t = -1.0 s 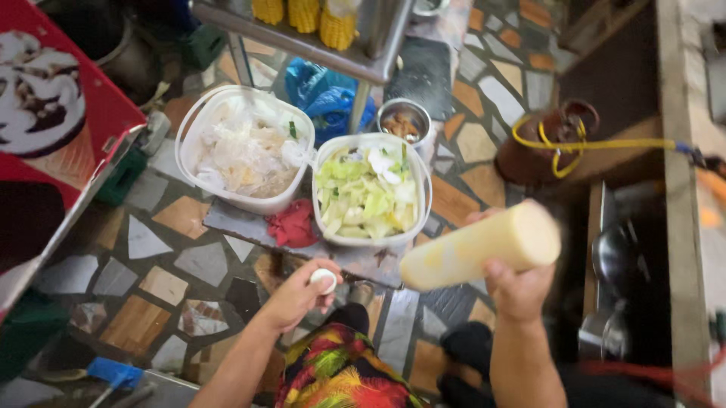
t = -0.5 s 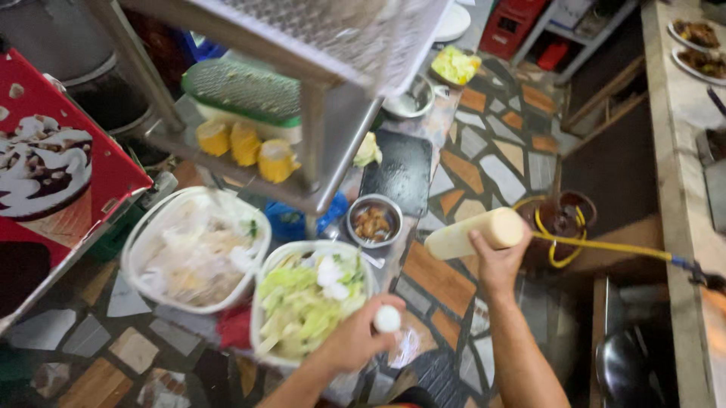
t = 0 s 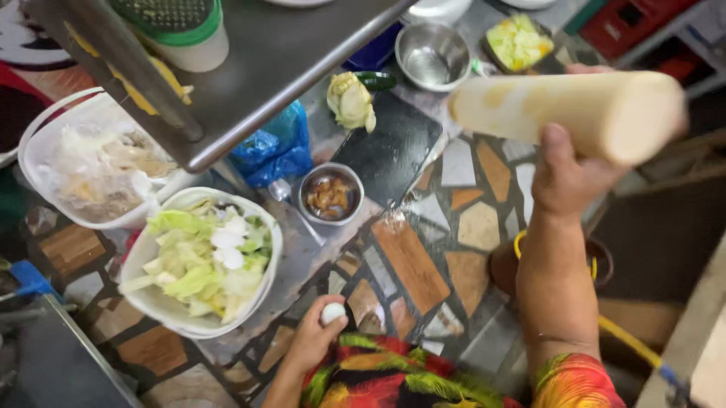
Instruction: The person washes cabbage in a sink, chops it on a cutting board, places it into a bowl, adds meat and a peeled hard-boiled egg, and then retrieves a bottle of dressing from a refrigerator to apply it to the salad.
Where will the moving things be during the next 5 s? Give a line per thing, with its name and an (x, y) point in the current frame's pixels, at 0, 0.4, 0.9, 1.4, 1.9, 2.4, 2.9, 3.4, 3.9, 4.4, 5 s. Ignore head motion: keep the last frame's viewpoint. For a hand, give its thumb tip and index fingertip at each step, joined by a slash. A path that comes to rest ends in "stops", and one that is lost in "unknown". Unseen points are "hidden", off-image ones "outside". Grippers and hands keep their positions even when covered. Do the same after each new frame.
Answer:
squeeze bottle of creamy dressing: (565, 113) (465, 104) (460, 86) (604, 2) (531, 72) (501, 74) (688, 36) outside (488, 66) outside outside
peeled hard-boiled egg: (332, 314) (367, 245) (380, 159) (379, 151) (381, 157) stops
left hand: (344, 323)/(341, 305) (376, 239)/(375, 228) (392, 162)/(384, 149) (396, 156)/(378, 134) (442, 139)/(425, 109) (418, 135)/(407, 128) (412, 109)/(438, 92) (412, 121)/(428, 113) (393, 143)/(399, 138) (444, 106)/(442, 100) (559, 39)/(547, 13)
right hand: (536, 133)/(592, 101) (442, 113)/(462, 92) (447, 109)/(452, 91) (554, 36)/outside (497, 92)/(506, 62) (482, 102)/(475, 81) (560, 96)/(566, 54) (579, 72)/(598, 26) (479, 86)/(477, 61) outside outside

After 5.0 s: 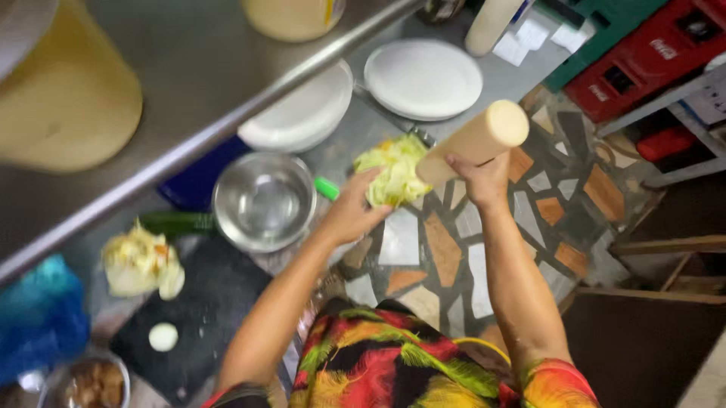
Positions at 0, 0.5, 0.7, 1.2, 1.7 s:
squeeze bottle of creamy dressing: (473, 143) (464, 109) (454, 95) (459, 74) (486, 140)
left hand: (390, 205)/(379, 166) (462, 138)/(449, 100) (453, 122)/(434, 91) (463, 103)/(452, 62) (462, 154)/(457, 110)
right hand: (449, 152)/(470, 130) (447, 124)/(461, 94) (440, 107)/(453, 80) (443, 100)/(451, 67) (456, 160)/(466, 140)

